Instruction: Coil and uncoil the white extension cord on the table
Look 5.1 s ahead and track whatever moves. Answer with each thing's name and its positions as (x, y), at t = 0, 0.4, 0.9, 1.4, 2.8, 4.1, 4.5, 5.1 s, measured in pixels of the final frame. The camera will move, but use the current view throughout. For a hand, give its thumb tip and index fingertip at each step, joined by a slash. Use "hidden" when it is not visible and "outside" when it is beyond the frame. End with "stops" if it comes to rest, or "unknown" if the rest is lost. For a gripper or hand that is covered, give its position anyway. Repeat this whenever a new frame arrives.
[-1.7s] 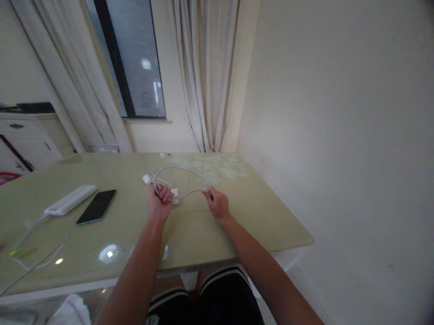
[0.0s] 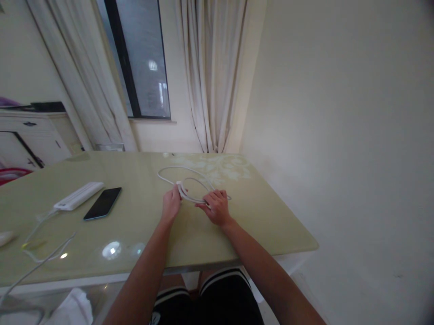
white extension cord: (191, 190) (191, 191) (191, 191) (192, 193) (191, 191) (180, 196) (181, 198) (185, 198)
left hand: (178, 185)/(186, 193) (184, 190)/(179, 185) (185, 192)/(186, 185) (180, 190)/(182, 187) (181, 186)/(183, 193) (198, 192)/(196, 193) (200, 195)/(199, 195) (199, 196)/(195, 196)
right hand: (195, 204)/(204, 203) (194, 206)/(203, 205) (195, 205)/(203, 205) (205, 201)/(201, 205) (205, 199)/(203, 197) (187, 220)/(191, 209) (185, 225)/(192, 213) (187, 221)/(193, 214)

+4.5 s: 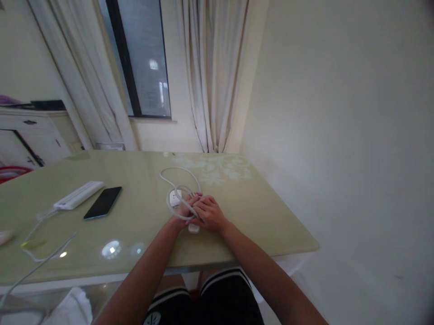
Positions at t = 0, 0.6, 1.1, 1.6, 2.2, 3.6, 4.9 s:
white extension cord: (182, 198) (186, 198) (198, 190) (203, 188) (203, 191) (177, 184) (211, 207)
left hand: (200, 195)/(200, 195) (200, 196)/(196, 195) (200, 192)/(199, 192) (202, 199)/(204, 193) (206, 204)/(207, 200) (151, 170)/(146, 174) (204, 203)/(202, 215)
right hand: (186, 225)/(192, 212) (187, 221)/(193, 214) (212, 192)/(206, 203) (221, 185)/(210, 200) (221, 184)/(212, 198) (208, 195)/(204, 195) (196, 148)/(196, 147)

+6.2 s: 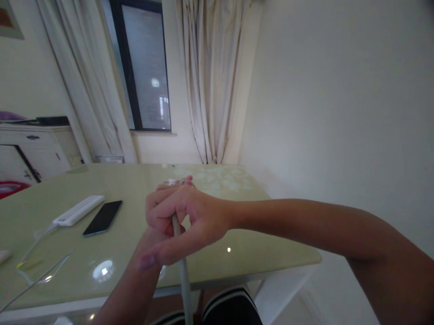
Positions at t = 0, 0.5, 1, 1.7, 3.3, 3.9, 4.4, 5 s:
white extension cord: (182, 253) (155, 204) (150, 183) (193, 197) (195, 212) (211, 206) (236, 191) (239, 192)
right hand: (143, 261)/(180, 229) (165, 238)/(193, 228) (161, 320)/(176, 322) (222, 175)/(224, 179) (200, 203)/(202, 196) (219, 194)/(219, 197) (247, 190)/(248, 193) (204, 198)/(202, 199)

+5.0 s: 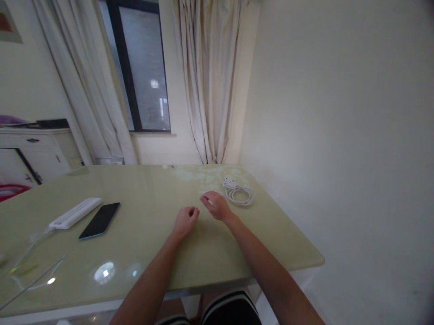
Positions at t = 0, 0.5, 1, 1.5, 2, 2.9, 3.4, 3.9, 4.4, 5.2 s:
right hand: (202, 199)/(201, 200) (207, 196)/(203, 205) (222, 196)/(224, 194) (229, 201)/(233, 201) stops

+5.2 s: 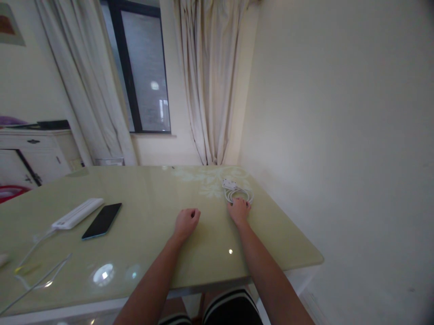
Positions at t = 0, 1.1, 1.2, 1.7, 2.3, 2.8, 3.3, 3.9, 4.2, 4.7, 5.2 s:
white extension cord: (237, 192) (237, 192) (237, 192) (237, 192) (237, 192) (234, 193) (202, 199) (194, 204) (197, 205) (195, 203) (190, 199)
left hand: (198, 210)/(194, 220) (198, 210)/(194, 220) (198, 210)/(194, 220) (198, 210)/(194, 220) (198, 210)/(195, 220) (199, 210)/(195, 221) (194, 201)/(197, 209) (188, 200)/(186, 198) (191, 199)/(189, 196) (180, 197)/(182, 196) (174, 198)/(168, 194)
right hand: (230, 203)/(231, 202) (230, 203)/(231, 202) (230, 203)/(231, 202) (230, 203)/(231, 203) (230, 203)/(231, 202) (229, 203)/(230, 203) (199, 212)/(199, 210) (207, 202)/(210, 196) (208, 203)/(210, 198) (219, 198)/(218, 195) (247, 188)/(249, 188)

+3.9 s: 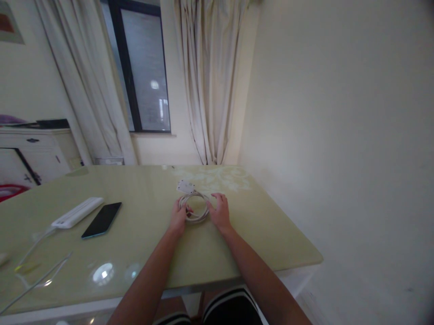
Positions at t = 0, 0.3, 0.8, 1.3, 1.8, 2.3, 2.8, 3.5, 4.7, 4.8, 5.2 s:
white extension cord: (194, 203) (197, 204) (195, 203) (190, 198) (190, 197) (192, 201) (194, 204) (197, 207) (228, 221) (228, 225) (211, 223)
left hand: (188, 199)/(185, 197) (191, 198)/(189, 195) (179, 197)/(181, 195) (174, 197)/(167, 193) (172, 197)/(167, 193) (173, 199)/(170, 193) (179, 198)/(175, 192) (174, 198)/(174, 194) unknown
right hand: (207, 202)/(210, 196) (208, 203)/(210, 198) (218, 197)/(218, 195) (246, 188)/(249, 188) (242, 188)/(250, 191) (218, 197)/(224, 197) (201, 210)/(200, 210) (257, 153)/(256, 145) (310, 76)/(314, 93) (302, 88)/(302, 104) (248, 155)/(246, 158)

